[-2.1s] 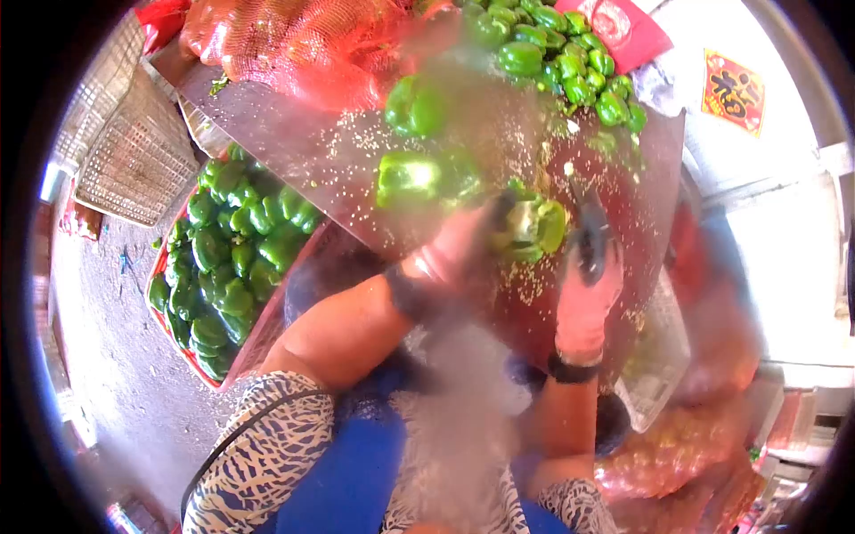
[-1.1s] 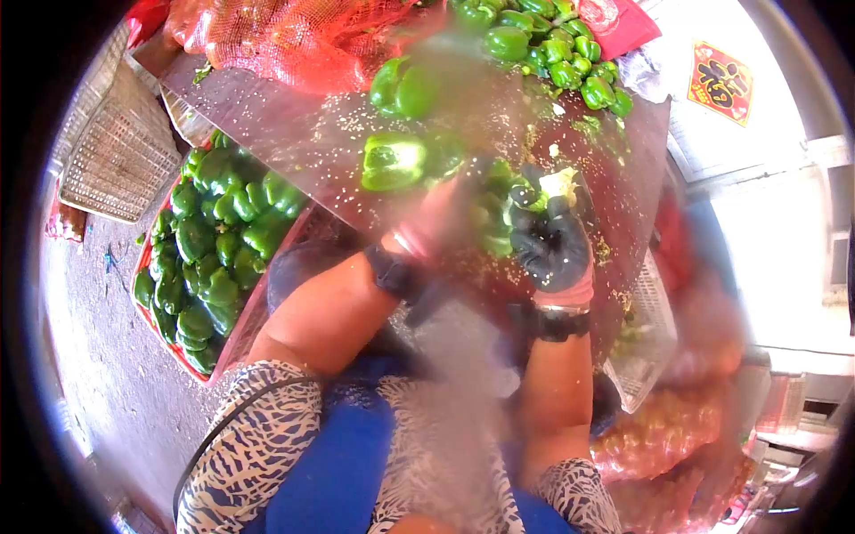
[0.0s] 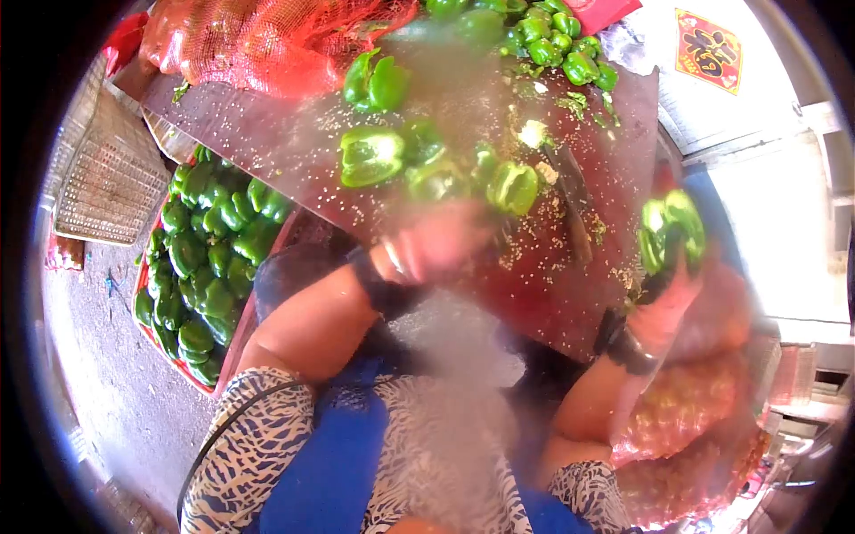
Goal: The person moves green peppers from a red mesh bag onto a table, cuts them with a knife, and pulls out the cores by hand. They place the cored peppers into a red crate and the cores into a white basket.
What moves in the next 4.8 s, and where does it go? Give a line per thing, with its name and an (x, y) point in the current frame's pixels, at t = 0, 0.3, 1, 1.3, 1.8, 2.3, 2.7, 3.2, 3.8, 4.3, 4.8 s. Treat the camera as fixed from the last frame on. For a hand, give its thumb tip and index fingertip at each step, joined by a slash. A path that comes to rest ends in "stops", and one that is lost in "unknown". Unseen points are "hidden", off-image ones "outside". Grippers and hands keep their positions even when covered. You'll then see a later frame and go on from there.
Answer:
cut-open green pepper: (671, 232) (526, 189) (457, 103) stops
hollow green pepper half: (371, 156) (371, 156) (348, 124) (341, 130) stops
green pepper piece: (437, 183) (437, 183) (388, 110) (383, 119) stops
pale pepper core: (533, 133) (533, 133) (533, 133) (533, 133) (544, 156) (555, 180) hidden hidden hidden hidden hidden
left hand: (493, 233)/(495, 226) (485, 248)/(471, 238) (427, 174)/(412, 121) (443, 216)/(438, 167) (467, 213)/(460, 162) (481, 207)/(475, 181) (500, 293)/(515, 280) (510, 316)/(538, 298) (510, 299)/(538, 279) (502, 310)/(535, 278) (500, 289)/(528, 261)
right hand: (672, 232)/(678, 216) (541, 186)/(552, 166) (510, 124)/(523, 102) (571, 224)/(586, 206) (522, 133)/(536, 114) (561, 191)/(565, 174) (627, 237)/(643, 221) (439, 215)/(445, 192) (428, 139)/(447, 123) (537, 122)/(551, 109) (503, 69)/(513, 57)

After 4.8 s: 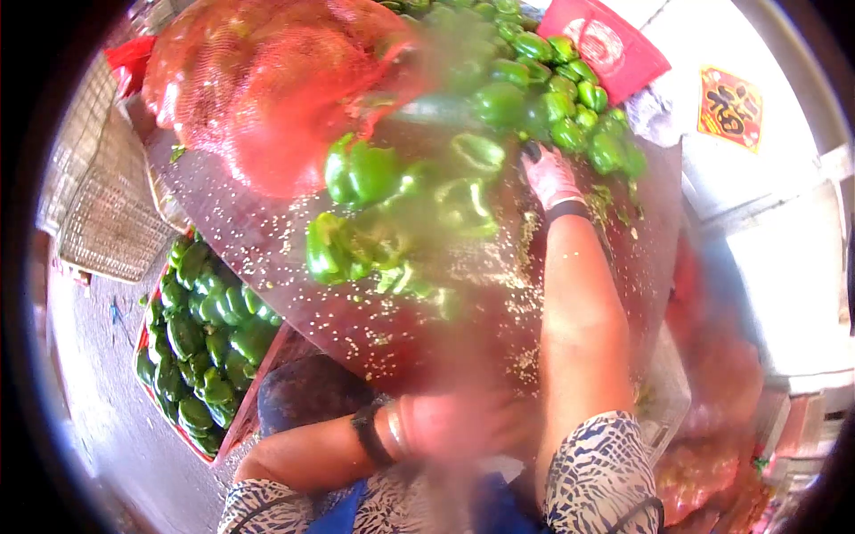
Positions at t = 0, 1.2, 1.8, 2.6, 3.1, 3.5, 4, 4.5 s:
knife with wooden handle: hidden hidden (598, 269) (598, 220) stops
bunch of pepper scraps: hidden (538, 311) (538, 311) (521, 335) (546, 336) (544, 345) (538, 351) (511, 356)
left hand: (492, 446)/(525, 421) (508, 446)/(534, 418) (493, 442)/(501, 436) (485, 441)/(501, 430) (484, 439)/(499, 427) (487, 443)/(492, 435) (480, 441)/(497, 429) (486, 438)/(488, 433)
right hand: (521, 160)/(533, 143) (540, 194)/(558, 175) (596, 347)/(618, 330) (523, 285)/(527, 250) (588, 346)/(605, 322) (585, 348)/(587, 329) (572, 352)/(567, 336) (527, 326)/(528, 307)

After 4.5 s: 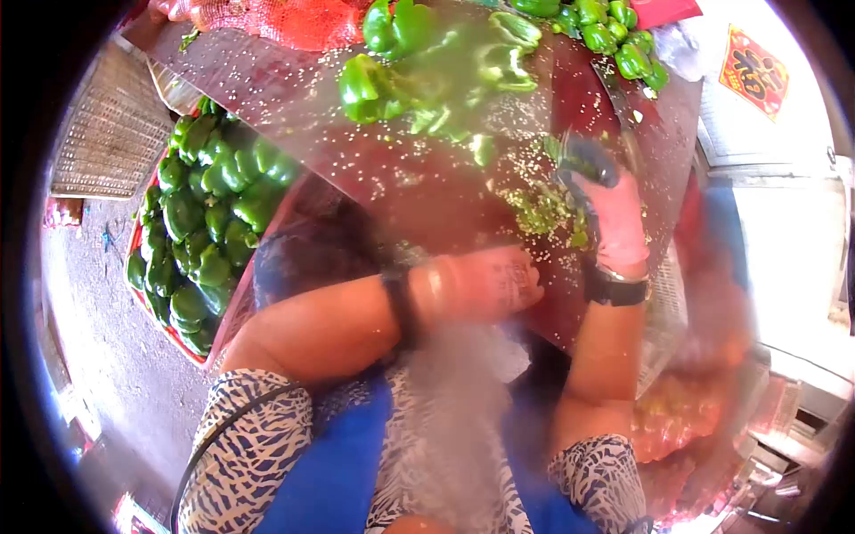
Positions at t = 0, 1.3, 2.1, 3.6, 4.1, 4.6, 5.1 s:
bunch of pepper scraps: (550, 203) hidden (651, 325) stops
left hand: (517, 298)/(520, 293) (532, 310)/(556, 294) (536, 309)/(556, 290) (198, 389)/(180, 383) (182, 346)/(191, 339) unknown
right hand: (569, 172)/(571, 155) (673, 265)/(687, 265) (673, 275)/(678, 269) (503, 274)/(538, 225) (486, 296)/(501, 253) unknown

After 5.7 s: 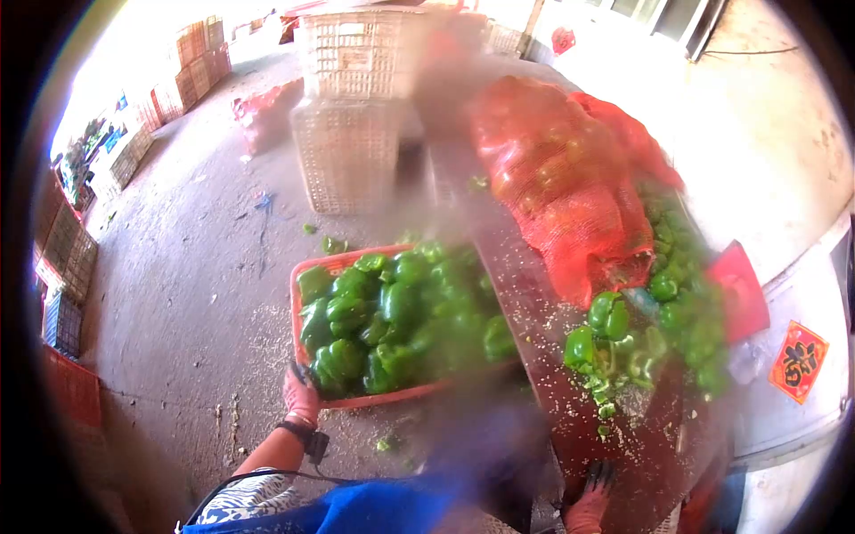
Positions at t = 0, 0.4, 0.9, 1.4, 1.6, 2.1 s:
red crate of green peppers: (398, 323) (394, 322) (417, 330) (448, 330) (444, 322) (432, 314)
left hand: (304, 369)/(294, 359) (435, 397)/(446, 377) (443, 396)/(461, 373) (424, 388)/(445, 372) (422, 392)/(441, 375) (438, 388)/(459, 376)
right hand: (581, 492)/(600, 465) (582, 497)/(594, 466) (575, 494)/(598, 470) (575, 498)/(584, 479) stops

